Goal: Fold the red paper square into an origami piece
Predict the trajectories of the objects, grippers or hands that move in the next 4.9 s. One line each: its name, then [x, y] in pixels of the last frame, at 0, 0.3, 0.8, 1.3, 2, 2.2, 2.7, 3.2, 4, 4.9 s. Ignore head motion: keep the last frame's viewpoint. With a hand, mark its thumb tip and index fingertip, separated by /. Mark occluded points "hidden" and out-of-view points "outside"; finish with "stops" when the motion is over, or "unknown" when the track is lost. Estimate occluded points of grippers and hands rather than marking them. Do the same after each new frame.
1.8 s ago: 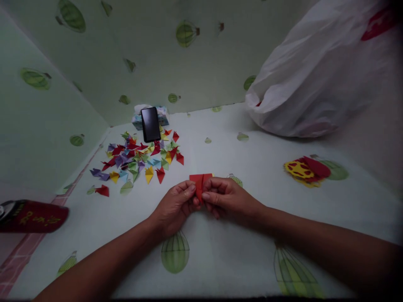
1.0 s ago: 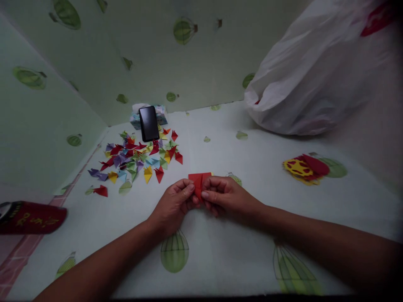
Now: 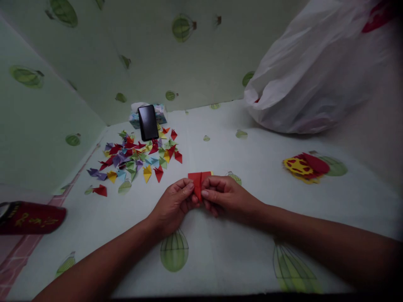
left hand: [197, 183]/[195, 190] [197, 183]/[195, 191] [200, 187]/[195, 189] [203, 192]/[200, 193] [199, 189]/[199, 194] [198, 188]/[199, 195] [199, 190]/[197, 198] stops

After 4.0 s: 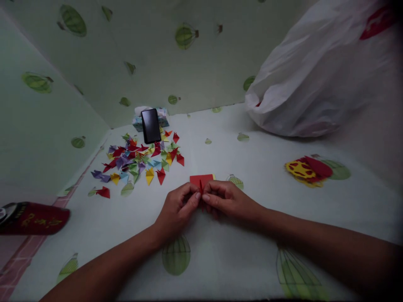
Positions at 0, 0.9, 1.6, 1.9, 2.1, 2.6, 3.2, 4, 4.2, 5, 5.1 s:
right hand: [200, 197]/[208, 204] [201, 198]/[209, 205] [201, 198]/[208, 204] [201, 199]/[208, 204] [201, 199]/[208, 203] [202, 199]/[209, 204] [201, 200]/[209, 205] [207, 198]/[200, 192] [209, 197]/[204, 191] stops

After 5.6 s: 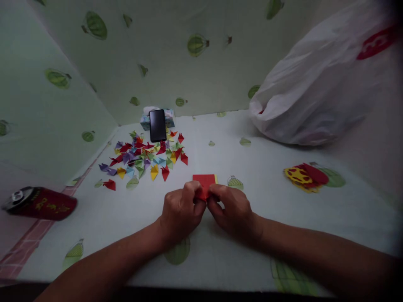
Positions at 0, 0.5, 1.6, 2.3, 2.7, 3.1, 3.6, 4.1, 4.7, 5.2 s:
partly folded red origami paper: [203, 193] [209, 190] [212, 201] [211, 202] [211, 207] [208, 204] [208, 197] [207, 198] [208, 200] [207, 193]
left hand: [197, 193]/[202, 191] [198, 192]/[201, 183] [206, 193]/[207, 199] [207, 193]/[208, 197] [209, 198]/[206, 203] [208, 195]/[200, 202] [205, 191]/[201, 196] stops
right hand: [214, 195]/[206, 198] [220, 188]/[214, 195] [212, 197]/[206, 198] [213, 196]/[209, 200] [212, 203]/[208, 205] [207, 202]/[203, 196] [213, 195]/[204, 191] [213, 193]/[205, 192] [209, 194]/[204, 193] [213, 192]/[206, 184]

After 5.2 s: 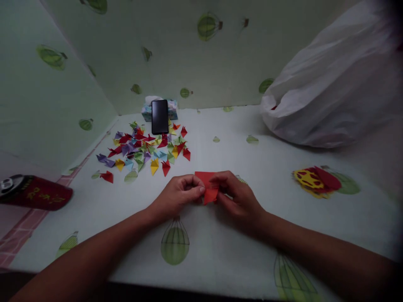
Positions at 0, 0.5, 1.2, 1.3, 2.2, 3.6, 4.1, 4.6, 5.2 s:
partly folded red origami paper: [210, 193] [210, 195] [211, 194] [212, 195] [210, 187] [207, 181] [206, 186] [206, 190] [206, 191]
left hand: [207, 189]/[202, 193] [209, 188]/[205, 192] [209, 187]/[205, 192] [209, 189]/[206, 191] [208, 186]/[204, 189] [206, 185]/[202, 186] [199, 180]/[202, 176] [204, 185]/[209, 186] [205, 183]/[206, 185]
right hand: [216, 192]/[210, 183] [217, 190]/[211, 182] [214, 190]/[211, 179] [216, 191]/[211, 179] [214, 185]/[214, 175] [214, 187]/[211, 186] [214, 187]/[210, 189] [212, 189]/[209, 193] [213, 189]/[209, 194]

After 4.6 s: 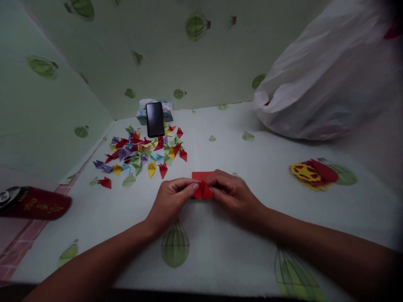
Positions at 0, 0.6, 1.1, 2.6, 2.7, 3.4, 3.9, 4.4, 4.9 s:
partly folded red origami paper: [203, 190] [203, 192] [202, 193] [204, 197] [205, 197] [205, 198] [205, 196] stops
left hand: [200, 185]/[205, 186] [201, 183]/[203, 185] [200, 183]/[199, 189] [199, 189]/[200, 194] [200, 189]/[200, 195] [201, 191]/[202, 196] [202, 188]/[204, 188] [206, 194]/[203, 197] [206, 194]/[201, 197]

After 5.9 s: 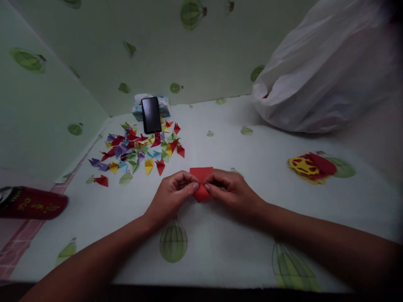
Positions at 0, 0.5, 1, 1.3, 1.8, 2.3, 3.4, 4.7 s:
left hand: [201, 184]/[199, 185] [201, 188]/[197, 191] [202, 191]/[196, 194] [202, 191]/[196, 194] [203, 193]/[198, 196] [199, 189]/[195, 189] [202, 188]/[200, 190] [201, 184]/[200, 187]
right hand: [206, 186]/[206, 193] [206, 188]/[206, 196] [205, 189]/[207, 196] [204, 188]/[205, 195] [204, 189]/[207, 198] [200, 196]/[202, 196] [205, 189]/[210, 194] [205, 186]/[207, 192]

